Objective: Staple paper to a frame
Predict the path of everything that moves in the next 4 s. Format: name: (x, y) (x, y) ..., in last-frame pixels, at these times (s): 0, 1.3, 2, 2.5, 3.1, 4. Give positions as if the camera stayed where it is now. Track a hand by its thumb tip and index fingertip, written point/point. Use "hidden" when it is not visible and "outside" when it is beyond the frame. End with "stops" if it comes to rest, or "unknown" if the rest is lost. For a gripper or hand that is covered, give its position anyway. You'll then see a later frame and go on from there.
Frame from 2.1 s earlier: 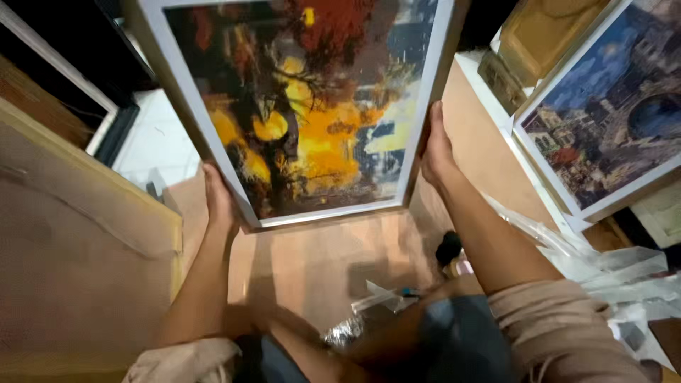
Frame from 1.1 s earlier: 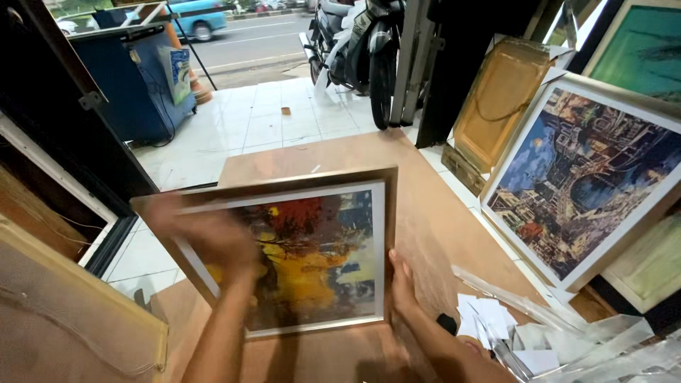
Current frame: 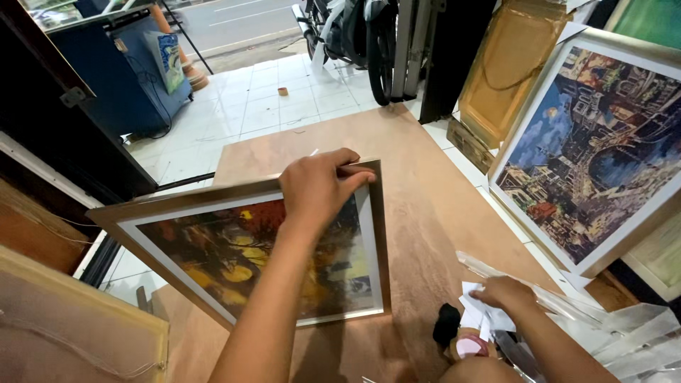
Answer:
left hand: (368, 179)/(356, 165) (346, 167)/(357, 158) (347, 170)/(360, 158) (346, 171)/(359, 162) (348, 168)/(361, 160) (336, 171)/(351, 157)
right hand: (467, 293)/(485, 290) (370, 175)/(368, 164) (372, 181)/(369, 172) (373, 180)/(368, 181) (414, 246)/(412, 247) (494, 289)/(499, 283)

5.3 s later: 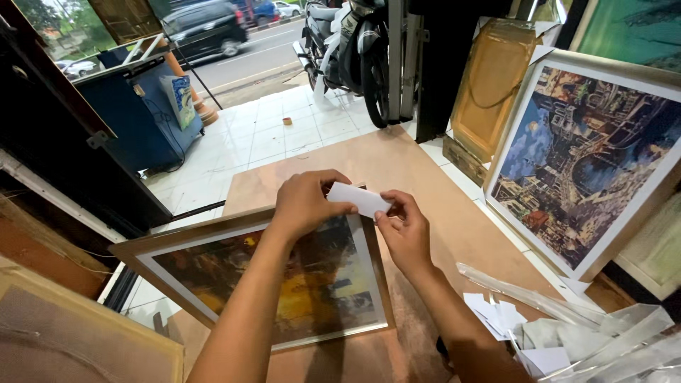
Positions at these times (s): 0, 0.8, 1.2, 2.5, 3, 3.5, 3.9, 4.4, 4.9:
framed yellow and red painting: (271, 285) (272, 283) (284, 284) (286, 277) (257, 325) outside outside stops
white paper strip: (359, 199) (348, 186) (356, 201) (356, 190) (380, 274) outside outside outside outside
small blue and metal stapler: hidden outside outside hidden (434, 276) outside outside hidden hidden
left hand: (355, 209)/(349, 186) (355, 202)/(341, 189) (364, 219)/(347, 198) (362, 203)/(337, 204) (368, 281)/(374, 274) outside outside outside outside
right hand: (379, 213)/(387, 195) (356, 219)/(371, 187) (375, 224)/(372, 200) outside (428, 285)/(420, 277) outside outside outside outside

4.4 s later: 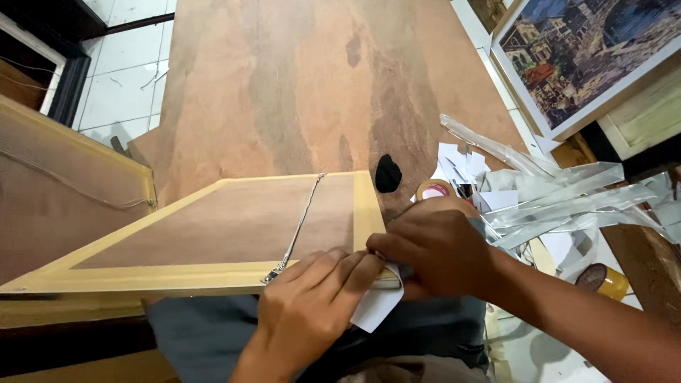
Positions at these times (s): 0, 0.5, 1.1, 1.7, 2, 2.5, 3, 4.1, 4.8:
framed yellow and red painting: (243, 229) (242, 226) (167, 105) (228, 79) (209, 81) (167, 153) (201, 230) (209, 220) (199, 214)
white paper strip: (378, 300) (375, 296) (357, 76) outside outside (343, 133) (347, 283) (346, 264) (339, 261)
small blue and metal stapler: hidden hidden (419, 52) outside outside (377, 55) (349, 253) (325, 237) (417, 140)
left hand: (366, 274)/(375, 258) (346, 290)/(358, 266) (343, 72)/(321, 75) outside outside (332, 141)/(321, 124) (334, 314)/(322, 274) (313, 266)/(318, 252) (325, 265)/(312, 220)
right hand: (377, 282)/(373, 243) (379, 286)/(368, 248) (386, 77)/(380, 64) outside (359, 3)/outside (381, 84)/(365, 52) (364, 304)/(324, 248) (327, 284)/(297, 229) (326, 263)/(303, 242)

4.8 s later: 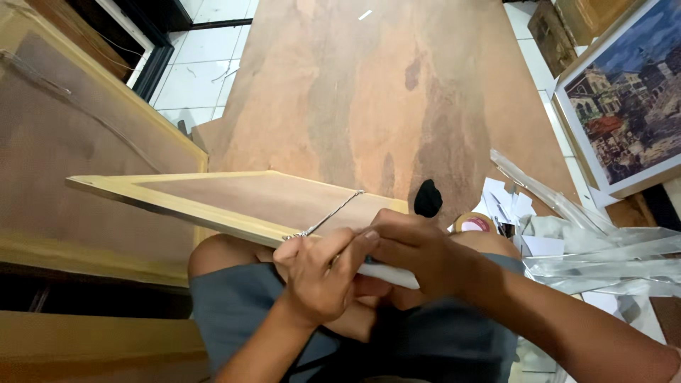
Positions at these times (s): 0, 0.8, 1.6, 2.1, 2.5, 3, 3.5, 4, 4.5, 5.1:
framed yellow and red painting: (271, 206) (371, 77) (315, 116) (304, 118) (290, 112) (310, 104) (317, 96) (309, 99) (311, 103) (300, 100)
white paper strip: (389, 276) (579, 72) hidden hidden hidden (428, 170) (431, 167) (427, 169) (422, 169) (417, 167)
white paper strip: hidden hidden hidden (491, 194) (527, 149) (510, 200) (504, 206) (494, 190) hidden hidden
small blue and metal stapler: (507, 162) (649, 66) (501, 201) (500, 179) (553, 134) (533, 200) (528, 208) (518, 192) (413, 192) (412, 195)
black cloth: (428, 199) (428, 199) (428, 199) (428, 199) (428, 199) (428, 199) (428, 199) (428, 199) (417, 192) (414, 197)
left hand: (375, 276)/(369, 232) (283, 30)/(169, 15) (362, 83)/(350, 50) (346, 104)/(334, 69) (424, 110)/(430, 64) (438, 66)/(425, 61) (453, 37)/(432, 54) (439, 82)/(421, 53) (401, 17)/(373, 51) (409, 18)/(381, 55)
right hand: (377, 274)/(359, 250) (612, 43)/(607, 54) (498, 206)/(500, 204) (508, 183)/(511, 189) (544, 132)/(544, 142) (525, 198)/(524, 204) (517, 201)/(509, 203) (502, 181)/(502, 198) (416, 189)/(418, 183) (407, 196)/(421, 193)

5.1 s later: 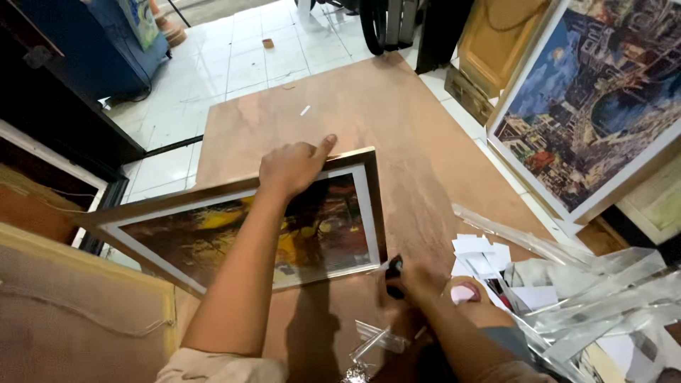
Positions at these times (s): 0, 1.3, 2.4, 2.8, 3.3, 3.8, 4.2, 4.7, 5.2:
framed yellow and red painting: (250, 232) (241, 235) (250, 235) (255, 236) (258, 237) (262, 232) (260, 233) (259, 236) (240, 265)
white paper strip: (383, 266) (381, 268) (392, 266) (392, 267) (392, 269) (394, 265) (395, 266) (395, 271) (395, 277)
white paper strip: hidden hidden (469, 242) (468, 242) (386, 150) (368, 166) (369, 159) (364, 161) (371, 194)
small blue and metal stapler: (393, 273) (400, 170) (504, 247) (501, 243) (401, 177) (410, 183) (411, 179) (389, 196) (404, 201)
black cloth: (395, 277) (375, 169) (425, 311) stops
left hand: (333, 139)/(319, 167) (320, 145)/(312, 183) (334, 157)/(313, 193) (336, 156)/(317, 190) (350, 145)/(363, 148) (360, 166)/(353, 151) (369, 168)/(357, 156) (369, 169)/(348, 164) (374, 205)/(369, 195)
right hand: (387, 276)/(401, 268) (371, 164)/(386, 154) (486, 248)/(483, 246) (481, 232)/(485, 237) (387, 181)/(399, 170) (382, 181)/(403, 161) (383, 175)/(407, 157) (375, 186)/(384, 161) (389, 214)/(389, 207)

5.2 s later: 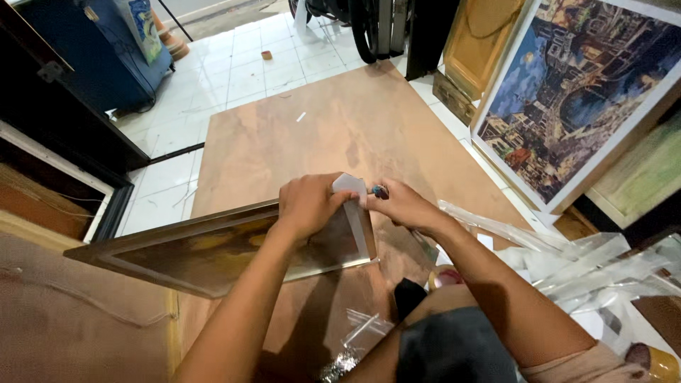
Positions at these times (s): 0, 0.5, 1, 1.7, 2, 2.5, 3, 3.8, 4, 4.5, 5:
framed yellow and red painting: (234, 250) (228, 301) (252, 324) (252, 328) (253, 328) (252, 330) (258, 346) (272, 330) stops
white paper strip: (349, 186) (374, 270) (391, 337) (393, 343) (394, 346) (396, 345) (409, 380) (397, 368) stops
small blue and metal stapler: (379, 191) (392, 250) (393, 298) (396, 301) (412, 284) (435, 260) (430, 288) (469, 305) (444, 273) (530, 331) (568, 377)
left hand: (350, 194)/(347, 187) (366, 276)/(370, 264) (384, 325)/(382, 304) (378, 329)/(383, 312) (371, 329)/(377, 327) (378, 334)/(384, 320) (382, 373)/(393, 372) (449, 308)/(449, 312) (440, 278)/(445, 269) (514, 308)/(536, 336) (552, 361)/outside
right hand: (366, 203)/(367, 198) (386, 267)/(380, 235) (385, 323)/(383, 291) (389, 332)/(381, 286) (386, 329)/(382, 309) (432, 269)/(428, 250) (435, 292)/(428, 276) (475, 305)/(474, 302) (466, 321)/(467, 313) outside/(535, 378) outside

